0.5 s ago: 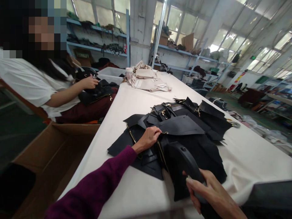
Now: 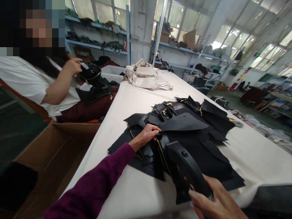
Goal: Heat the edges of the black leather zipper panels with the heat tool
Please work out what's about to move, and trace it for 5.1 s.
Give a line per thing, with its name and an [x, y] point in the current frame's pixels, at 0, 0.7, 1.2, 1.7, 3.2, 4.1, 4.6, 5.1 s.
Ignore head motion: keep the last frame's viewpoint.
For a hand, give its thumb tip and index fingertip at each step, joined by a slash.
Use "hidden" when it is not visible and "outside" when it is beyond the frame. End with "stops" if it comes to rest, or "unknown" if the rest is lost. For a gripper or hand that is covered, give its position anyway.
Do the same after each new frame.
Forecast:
black handheld heat tool with hose: [189, 170] [202, 158] [198, 155] [219, 182] [230, 155] [245, 170] outside hidden
black leather panel with gold zipper: [196, 152] [192, 158] [197, 157] [200, 165] [196, 172] [200, 185] [181, 129] [148, 148]
left hand: [159, 133]/[161, 133] [164, 138]/[166, 139] [165, 142]/[166, 144] [166, 139]/[162, 145] [169, 145]/[166, 143] [172, 154]/[165, 162] [183, 145]/[188, 137] [142, 186]/[148, 170]
right hand: [188, 189]/[192, 195] [194, 164]/[196, 173] [190, 161]/[193, 170] [217, 196]/[212, 203] [219, 150]/[223, 162] [233, 163]/[236, 177] outside unknown

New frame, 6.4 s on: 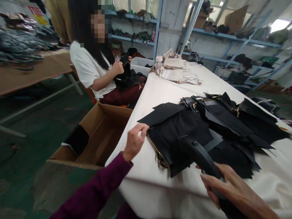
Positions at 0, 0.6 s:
black handheld heat tool with hose: [203, 161] [175, 159]
right hand: [198, 173]/[208, 185] [176, 175]/[180, 177]

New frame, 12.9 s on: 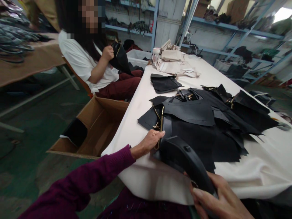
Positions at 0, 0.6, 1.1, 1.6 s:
black handheld heat tool with hose: [192, 164] [194, 154] [196, 145] [207, 146]
black leather panel with gold zipper: [189, 131] [184, 138] [185, 138] [182, 142]
left hand: [166, 132]/[160, 142] [165, 115]/[167, 117] [167, 114]/[166, 118] [164, 114]/[164, 118]

